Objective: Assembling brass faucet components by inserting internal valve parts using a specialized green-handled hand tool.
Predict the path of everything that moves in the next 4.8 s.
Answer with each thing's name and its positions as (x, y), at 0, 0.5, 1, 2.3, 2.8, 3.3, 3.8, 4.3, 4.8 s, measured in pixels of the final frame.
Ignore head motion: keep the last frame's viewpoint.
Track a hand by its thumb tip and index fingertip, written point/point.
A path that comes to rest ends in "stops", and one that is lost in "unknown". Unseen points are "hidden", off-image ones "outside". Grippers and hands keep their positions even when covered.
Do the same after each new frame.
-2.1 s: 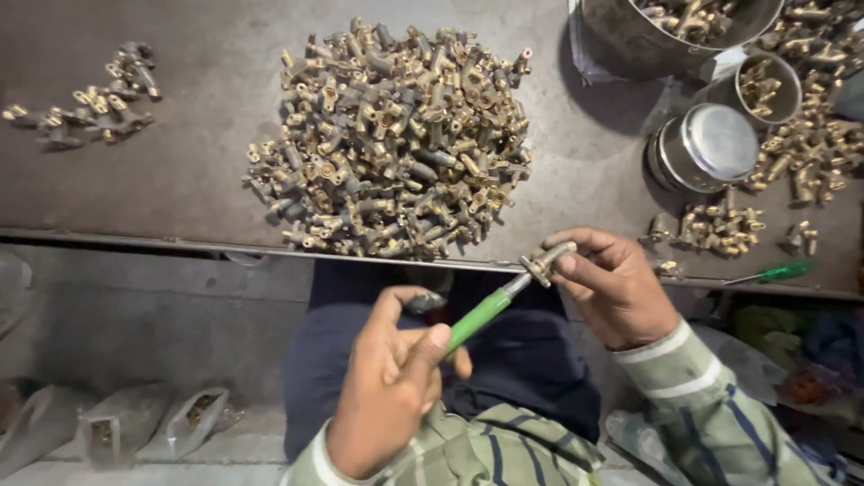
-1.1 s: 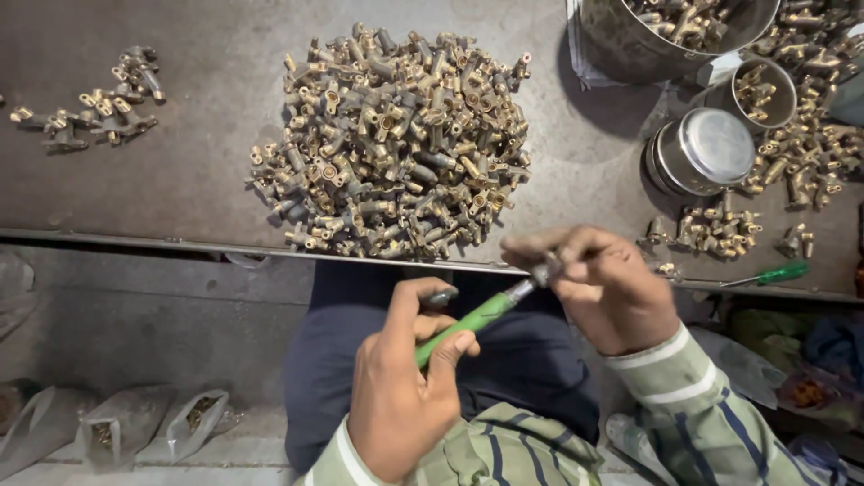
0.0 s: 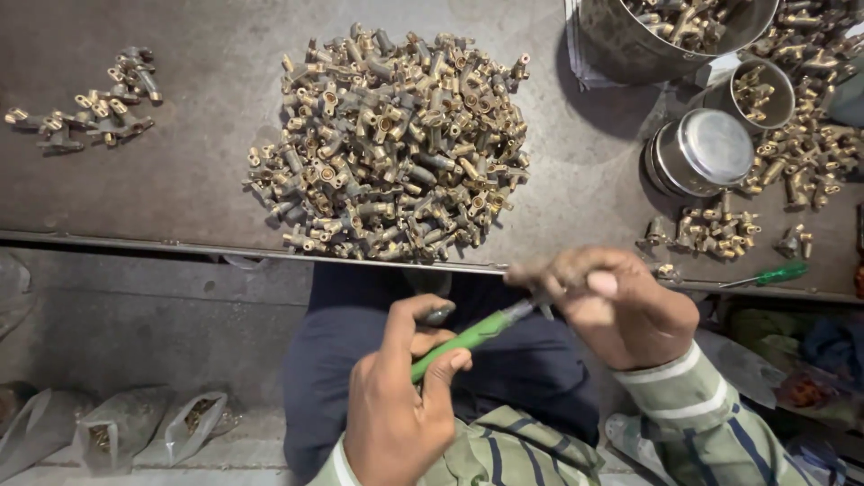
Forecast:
green-handled hand tool: (473, 337) (497, 328) (575, 351) (466, 299) (495, 301) (459, 322) (493, 324) (490, 311) (485, 324)
brass faucet valve body: (556, 288) (646, 228) hidden hidden (571, 253) (545, 270) (556, 260) (544, 261) (556, 265)
left hand: (456, 347)/(441, 301) (467, 344)/(458, 294) (495, 357)/(465, 272) (446, 329)/(433, 295) (454, 344)/(476, 314) (421, 337)/(413, 297) (454, 344)/(453, 318) (471, 326)/(468, 301) (470, 339)/(460, 299)
right hand: (623, 280)/(575, 290) (671, 205)/(633, 212) (564, 299)/(532, 280) (535, 271)/(509, 245) (599, 227)/(567, 224) (566, 265)/(549, 237) (577, 256)/(561, 238) (567, 252)/(554, 243) (574, 265)/(558, 243)

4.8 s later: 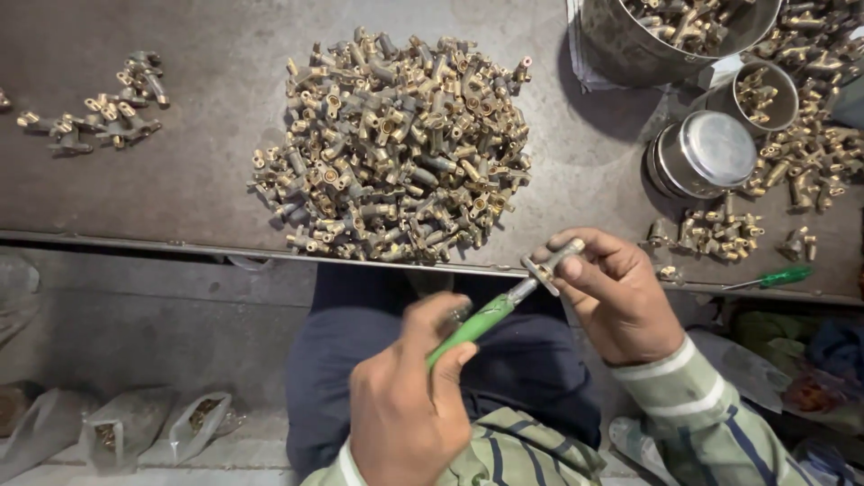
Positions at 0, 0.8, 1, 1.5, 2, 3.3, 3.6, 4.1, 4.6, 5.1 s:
green-handled hand tool: (479, 323) (455, 316) (452, 324) (436, 317) (425, 316) (463, 320) (504, 312) (595, 375) (602, 381) (573, 360)
brass faucet valve body: (552, 265) (522, 275) (525, 278) hidden hidden hidden hidden hidden hidden hidden
brass faucet valve body: hidden hidden hidden hidden (529, 209) (549, 228) hidden hidden hidden hidden
left hand: (464, 338)/(455, 298) (434, 337)/(423, 298) (434, 342)/(421, 278) (426, 329)/(404, 286) (414, 330)/(395, 290) (443, 332)/(437, 290) (490, 334)/(460, 276) (481, 346)/(488, 267) (454, 330)/(500, 259) (485, 338)/(459, 244)
right hand: (570, 265)/(555, 242) (542, 267)/(529, 254) (542, 271)/(529, 258) (810, 57)/(778, 46) (539, 216)/(539, 202) (549, 230)/(538, 206) (526, 299)/(498, 284) (562, 325)/(530, 284) (568, 319)/(529, 289) (550, 295)/(517, 268)

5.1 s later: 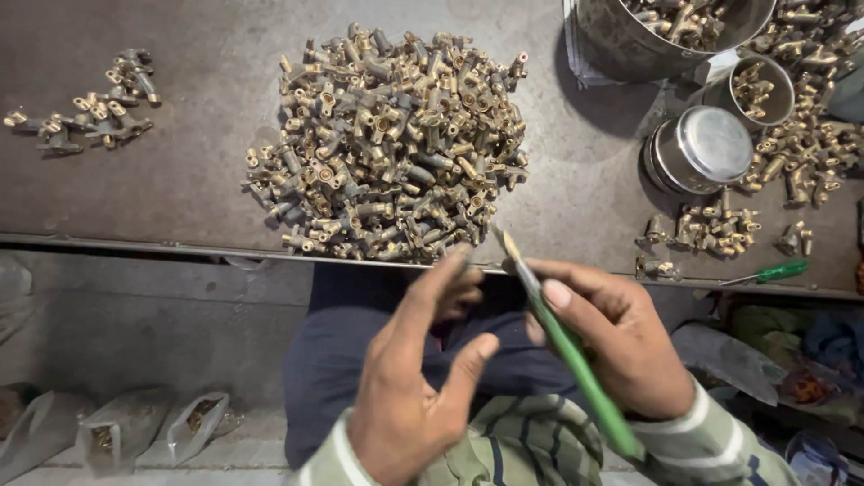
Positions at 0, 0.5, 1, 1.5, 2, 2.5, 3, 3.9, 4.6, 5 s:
green-handled hand tool: (574, 359) (452, 307) (457, 314) (466, 333) (474, 311) (482, 303) (477, 326) (435, 314) (427, 311) (416, 302)
brass faucet valve body: hidden (567, 234) (545, 253) (555, 283) (540, 252) (545, 258) (560, 265) hidden hidden hidden
brass faucet valve body: (518, 65) (518, 65) (518, 65) (518, 65) (518, 65) (518, 65) (518, 65) (518, 65) (521, 72) (548, 70)
left hand: (485, 339)/(458, 244) (426, 327)/(410, 300) (430, 328)/(423, 293) (434, 340)/(423, 293) (441, 337)/(434, 298) (468, 325)/(456, 285) (459, 337)/(449, 297) (424, 327)/(402, 291) (418, 328)/(392, 287) (407, 319)/(383, 285)
right hand: (550, 294)/(517, 266) (603, 222)/(570, 209) (571, 249)/(548, 226) (584, 280)/(568, 251) (562, 245)/(545, 240) (565, 248)/(552, 243) (580, 261)/(555, 241) (848, 50)/(770, 37) (531, 78)/(512, 54) (548, 81)/(547, 58)

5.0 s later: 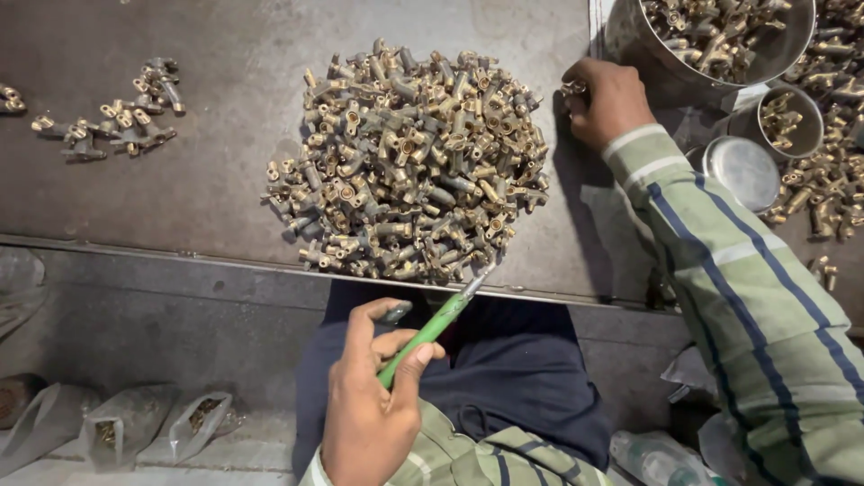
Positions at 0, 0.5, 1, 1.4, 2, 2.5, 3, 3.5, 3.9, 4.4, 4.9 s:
green-handled hand tool: (433, 328) (437, 342) (465, 335) (497, 337) (463, 345) (446, 355) (484, 345) (623, 405) (624, 435) (633, 434) (541, 368)
brass faucet valve body: (572, 92) (594, 144) (575, 240) (543, 299) (510, 293) (495, 303) (588, 288) hidden hidden hidden hidden
left hand: (424, 345)/(400, 309) (427, 358)/(405, 315) (452, 352)/(429, 314) (481, 366)/(481, 320) (457, 358)/(435, 319) (441, 367)/(416, 329) (469, 361)/(447, 312) (510, 393)/(498, 306) (497, 378)/(530, 308) (497, 374)/(530, 311) (530, 405)/(487, 307)
right hand: (571, 102)/(571, 79) (608, 156)/(589, 123) (574, 255)/(577, 214) (561, 313)/(540, 282) (523, 292)/(511, 267) (572, 279)/(550, 249) (607, 260)/(571, 244) (588, 352)/(562, 309) (581, 374)/(548, 330) (596, 365)/(555, 328) (550, 315)/(528, 296)

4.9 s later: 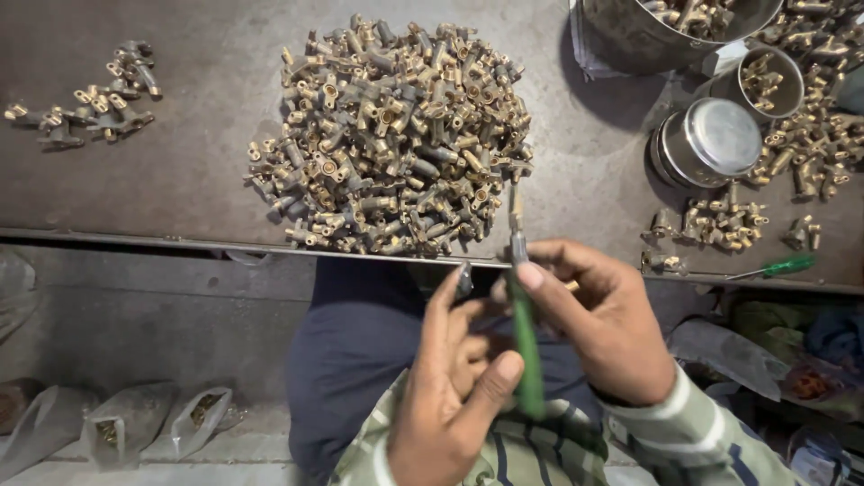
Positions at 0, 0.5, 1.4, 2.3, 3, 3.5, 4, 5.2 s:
green-handled hand tool: (525, 331) (496, 289) (453, 313) (468, 319) (479, 335) (473, 306) (451, 325) (444, 308)
brass faucet valve body: hidden (568, 242) (542, 255) (564, 233) (569, 257) (536, 257) (537, 272) hidden
left hand: (509, 358)/(466, 268) (456, 322)/(466, 295) (433, 326)/(418, 275) (456, 333)/(439, 294) (451, 339)/(454, 306) (455, 332)/(446, 291) (441, 329)/(422, 285) (428, 323)/(409, 291)
right hand: (532, 277)/(511, 262) (599, 224)/(575, 213) (562, 259)/(545, 246) (591, 225)/(567, 215) (582, 259)/(565, 246) (553, 272)/(527, 231) (551, 276)/(538, 256) (516, 143)/(520, 140)

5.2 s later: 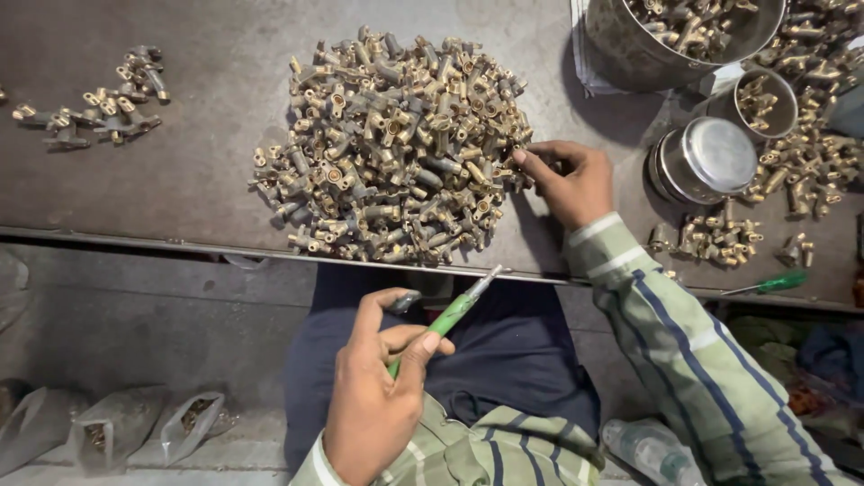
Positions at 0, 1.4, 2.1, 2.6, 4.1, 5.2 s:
green-handled hand tool: (447, 319) (426, 318) (570, 355) (608, 399) (463, 328) (493, 326)
brass faucet valve body: (518, 159) (481, 262) hidden hidden (551, 269) (550, 267)
left hand: (431, 333)/(412, 300) (420, 333)/(404, 301) (492, 352)/(463, 273) (436, 342)/(502, 272) (440, 339)/(431, 303) (464, 344)/(465, 323)
right hand: (520, 157)/(524, 154) (532, 239)/(515, 222) (564, 300)/(541, 277) (553, 340)/(529, 308) (583, 277)/(555, 238) (573, 257)/(555, 248)

